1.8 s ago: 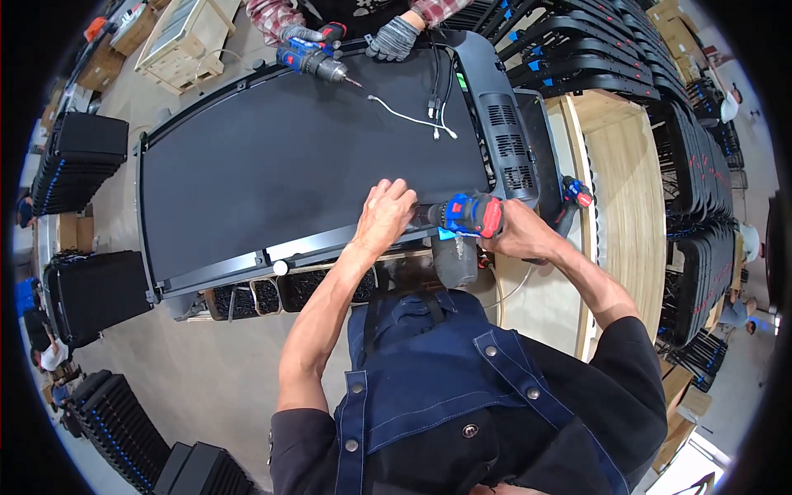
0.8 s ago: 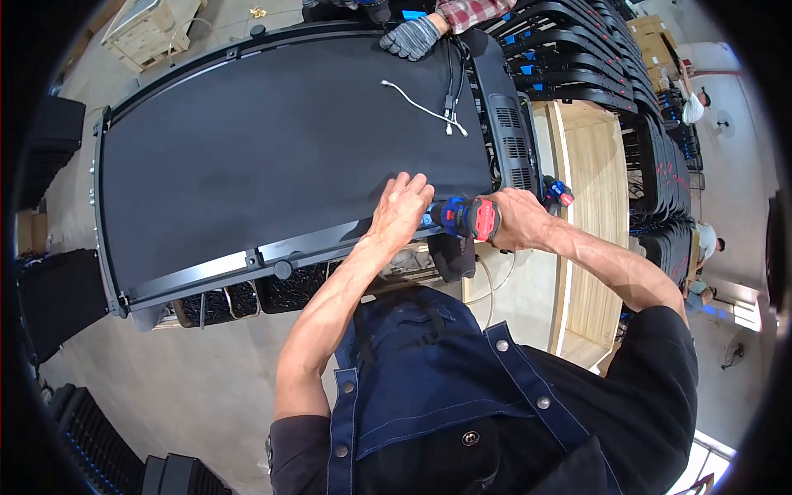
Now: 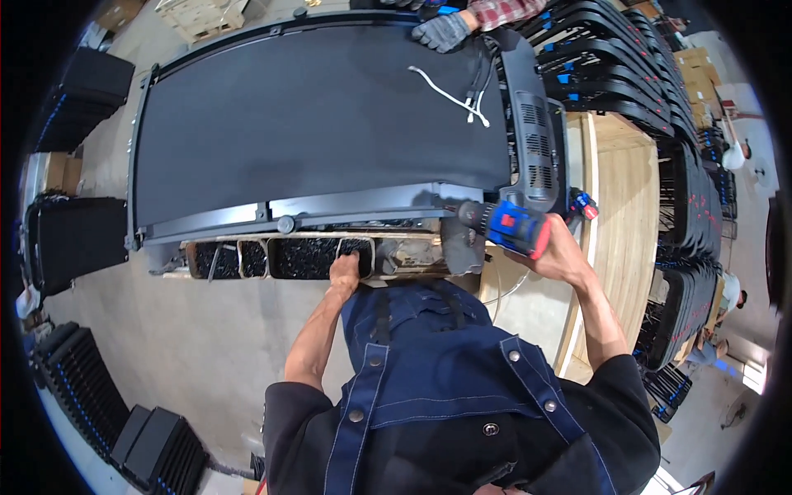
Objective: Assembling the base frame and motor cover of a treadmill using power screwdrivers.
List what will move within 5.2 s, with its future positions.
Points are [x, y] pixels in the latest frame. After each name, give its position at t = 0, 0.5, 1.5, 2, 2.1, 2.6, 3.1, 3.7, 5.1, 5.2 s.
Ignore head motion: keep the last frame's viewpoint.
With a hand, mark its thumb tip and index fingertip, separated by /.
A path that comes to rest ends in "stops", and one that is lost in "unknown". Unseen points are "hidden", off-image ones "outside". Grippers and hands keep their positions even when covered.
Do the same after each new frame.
blue and red cordless drill: [510, 226] [455, 267] [503, 242] [495, 215] [497, 214] [463, 211] [492, 254] [418, 262] [423, 245] [423, 245]
left hand: [353, 266]/[353, 261] [362, 253]/[364, 250] [437, 223]/[450, 229] [444, 214]/[459, 223] [444, 213]/[458, 223] [502, 206]/[498, 197] [371, 236]/[338, 210] [304, 246]/[297, 216] [264, 256]/[249, 228] [269, 249]/[258, 225]
right hand: [518, 255]/[511, 234] [455, 295]/[452, 270] [497, 272]/[498, 250] [500, 233]/[505, 221] [502, 230]/[504, 219] [508, 237]/[514, 227] [489, 280]/[485, 244] [417, 283]/[434, 271] [368, 196]/[347, 194] [373, 190]/[351, 185]

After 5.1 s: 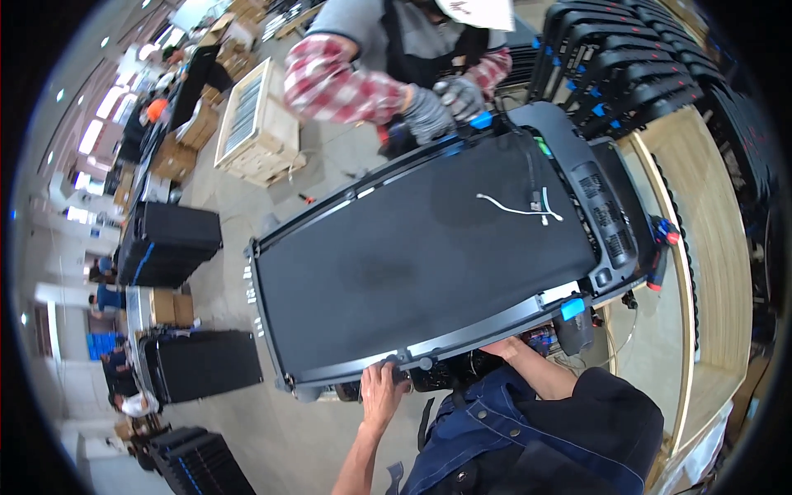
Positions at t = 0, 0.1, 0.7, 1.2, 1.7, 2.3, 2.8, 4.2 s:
assembled treadmill base with motor cover: [433, 254] [438, 253] [433, 249] [408, 333] [215, 381] [232, 418] [232, 434] outside
left hand: [409, 382]/[391, 364] [412, 374]/[398, 359] [398, 366]/[389, 359] [319, 482]/[266, 452] outside outside outside outside
right hand: [484, 307]/[466, 311] [486, 303]/[467, 305] [550, 295]/[528, 282] [462, 253]/[434, 248] [346, 329]/[336, 322] [256, 436]/[258, 425] [209, 445]/[213, 440] outside

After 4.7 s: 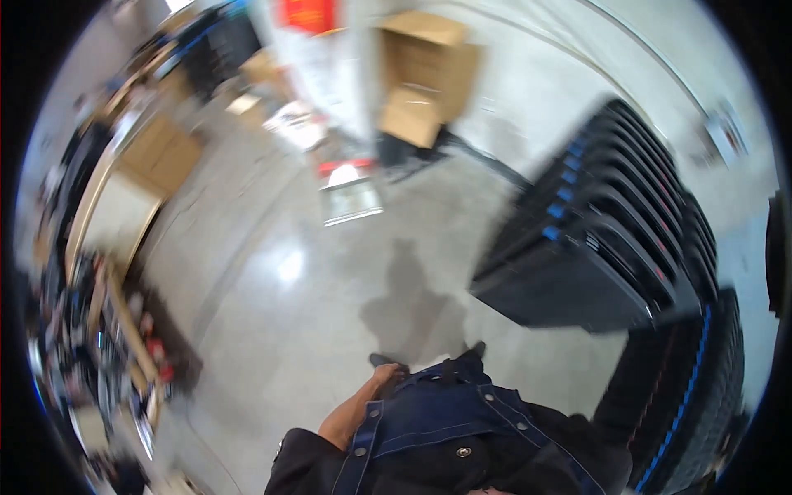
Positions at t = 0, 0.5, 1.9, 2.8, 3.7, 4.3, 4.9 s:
long black metal bar: hidden hidden [73, 300] [67, 263] [65, 258] [43, 263] [35, 305]
left hand: [392, 360]/[393, 361] [228, 357]/[234, 359] [128, 305]/[131, 302] [64, 300]/[72, 296] [68, 303]/[73, 302] unknown
right hand: [589, 383]/[584, 384] [379, 274]/[382, 276] [78, 294]/[78, 291] [69, 232]/[72, 226] [61, 225]/[67, 223] [48, 220]/[50, 222] [37, 291]/[39, 295]

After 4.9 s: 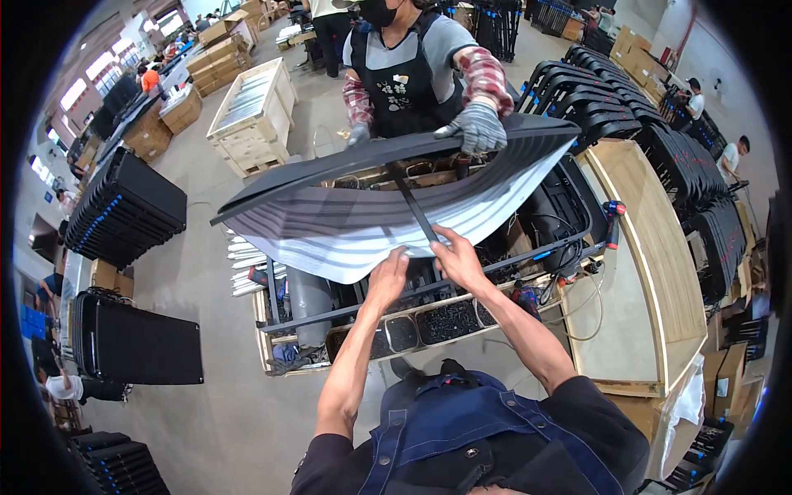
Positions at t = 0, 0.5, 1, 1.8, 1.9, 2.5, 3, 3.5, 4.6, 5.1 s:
long black metal bar: [416, 208] [404, 229] [400, 234] hidden hidden hidden hidden hidden hidden hidden
treadmill deck board with running belt: [390, 186] [394, 205] [389, 209] [398, 216] [393, 224] [390, 228] [392, 226] [423, 231] [397, 237] [397, 237]
black pneumatic screwdriver with air hose: hidden hidden hidden hidden hidden hidden hidden [596, 252] [596, 278] [643, 299]
left hand: [404, 257]/[403, 249] [403, 277]/[407, 274] [393, 280]/[390, 272] [306, 295]/[309, 297] [308, 303]/[311, 305] [315, 312]/[322, 320] [308, 321]/[324, 322] [297, 318]/[310, 315] [400, 376]/[397, 385] [368, 350]/[365, 353]
right hand: [434, 246]/[434, 231] [407, 245]/[410, 231] [405, 253]/[407, 237] [564, 202]/[560, 217] [565, 214]/[561, 230] [558, 231]/[558, 243] [558, 236]/[558, 240] [554, 235]/[556, 239] [594, 275]/[594, 275] [655, 284]/[645, 283]

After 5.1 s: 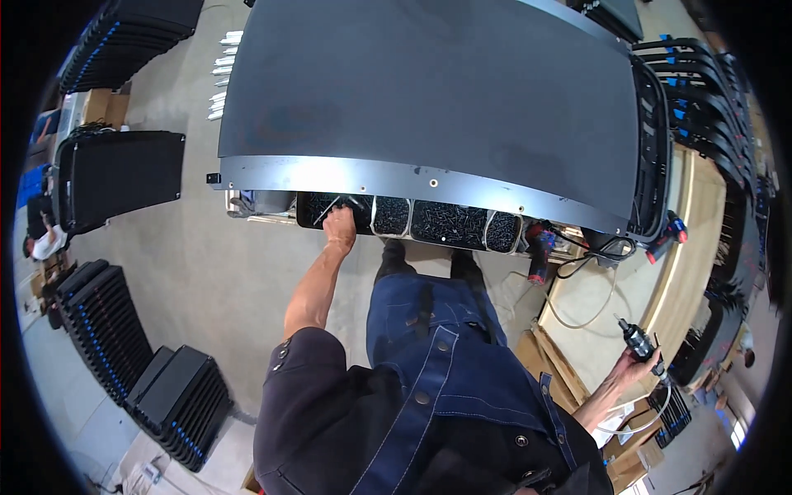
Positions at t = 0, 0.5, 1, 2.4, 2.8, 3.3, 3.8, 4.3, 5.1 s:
treadmill deck board with running belt: [427, 99] [427, 99] [427, 99] [427, 99] [429, 76] [423, 81] [431, 88] stops
black pneumatic screwdriver with air hose: [639, 343] [583, 314] [571, 281] [469, 171] [428, 200] [472, 182] [458, 192] stops
small metal socket wrench: [329, 209] [329, 209] [329, 209] [329, 209] [329, 209] [329, 209] [329, 209] [351, 270] [402, 279]
left hand: [348, 213]/[343, 215] [355, 219]/[348, 215] [384, 227]/[387, 218] [378, 185]/[392, 190] [373, 181]/[373, 177] [387, 185]/[385, 183] [343, 208]/[336, 197] [352, 260]/[357, 246] [412, 270]/[408, 262]
right hand: [658, 348]/[652, 334] [606, 309]/[614, 284] [584, 266]/[592, 221] [424, 186]/[421, 150] [410, 204]/[389, 179] [431, 183]/[471, 112] [397, 237]/[402, 229] [403, 226]/[405, 219] [434, 260]/[421, 255]

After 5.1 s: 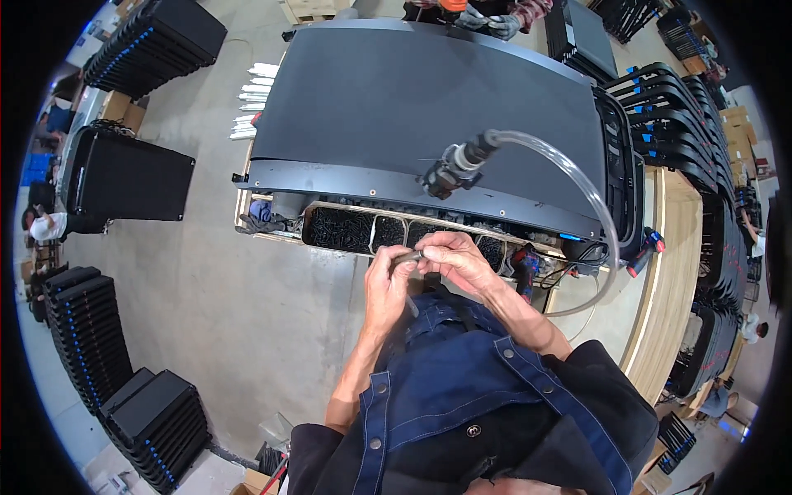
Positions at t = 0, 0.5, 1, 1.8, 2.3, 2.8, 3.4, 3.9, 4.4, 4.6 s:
black pneumatic screwdriver with air hose: [454, 170] [454, 170] [460, 151] [457, 165] [448, 157] [462, 171] [631, 349] [600, 277] stops
small metal socket wrench: [403, 262] [417, 274] [418, 245] [412, 229] [416, 233] [363, 227] hidden hidden hidden hidden
left hand: [412, 257]/[407, 255] [431, 272]/[419, 267] [426, 201]/[433, 205] [434, 187]/[439, 188] [437, 210]/[443, 211] [370, 221]/[367, 214] [407, 188]/[417, 187] [407, 270]/[411, 275] [430, 277]/[425, 279] [435, 261]/[426, 254]
right hand: [431, 249]/[419, 246] [437, 266]/[429, 262] [430, 177]/[434, 129] [432, 188]/[435, 160] [430, 180]/[441, 127] [430, 179]/[435, 146] [635, 336]/[630, 342] [588, 277]/[597, 273] [571, 308]/[569, 300] [566, 285]/[580, 279]

